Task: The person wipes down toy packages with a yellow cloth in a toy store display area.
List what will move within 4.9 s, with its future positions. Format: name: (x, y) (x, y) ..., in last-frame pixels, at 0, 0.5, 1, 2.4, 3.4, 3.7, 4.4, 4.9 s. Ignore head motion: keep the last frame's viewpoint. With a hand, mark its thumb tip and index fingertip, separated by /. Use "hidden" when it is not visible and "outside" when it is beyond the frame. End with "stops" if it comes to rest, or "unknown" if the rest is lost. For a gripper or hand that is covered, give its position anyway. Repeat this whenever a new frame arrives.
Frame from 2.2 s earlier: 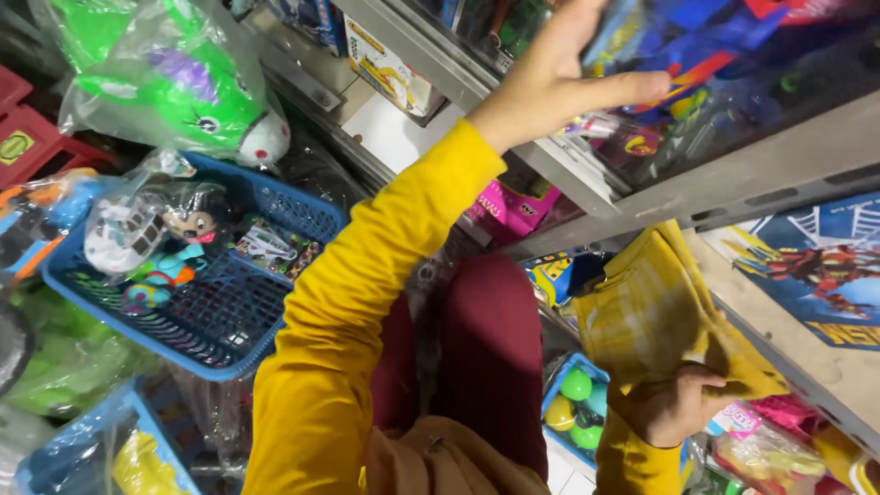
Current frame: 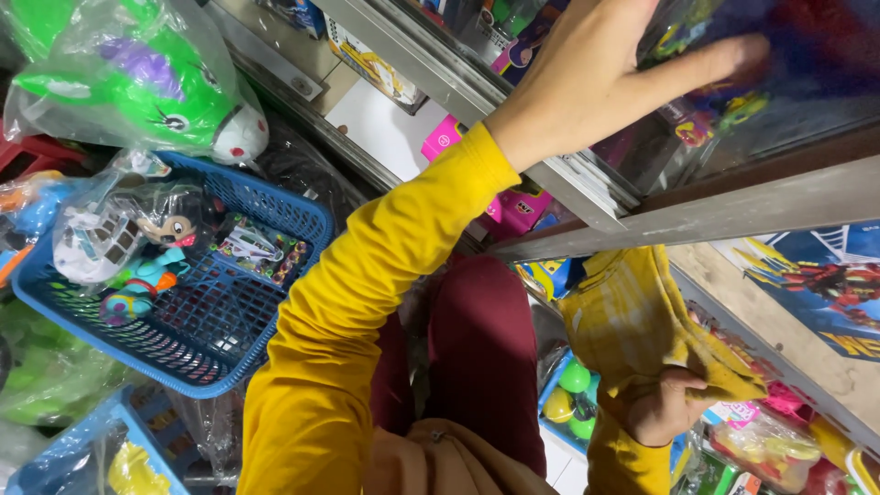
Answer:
yellow cloth: (639, 323) (639, 323) (642, 321) (643, 328) (427, 262) (252, 209) (264, 229) (283, 235)
blue and red toy car package: hidden (689, 26) hidden (765, 70) hidden hidden hidden hidden
white toy race car package: (259, 249) (259, 249) (259, 249) (259, 249) (259, 249) (259, 249) (247, 240) (239, 257)
right hand: (701, 363)/(706, 326) (706, 363)/(727, 329) (703, 356)/(715, 321) (706, 366)/(735, 333) (466, 273)/(454, 245) (260, 185)/(271, 199) (237, 220)/(254, 221) (264, 210)/(268, 225)

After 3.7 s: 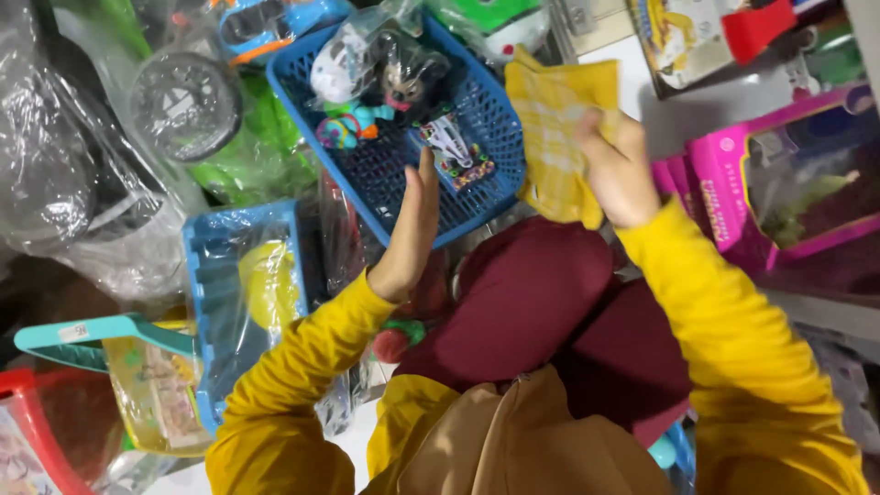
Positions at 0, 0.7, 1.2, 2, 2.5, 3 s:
yellow cloth: (561, 135) (465, 152) (473, 165) (614, 155) (769, 482) (851, 471)
white toy race car package: (452, 150) (433, 154) (420, 166) (511, 151) (672, 369) (711, 463)
left hand: (410, 178)/(433, 151) (427, 147)/(452, 165) (431, 164)/(410, 191) (502, 208)/(441, 106) (645, 437)/(634, 309) outside/(685, 396)
right hand: (592, 116)/(582, 134) (451, 133)/(457, 141) (472, 135)/(463, 150) (615, 212)/(597, 180) outside/(814, 403) outside/(816, 447)

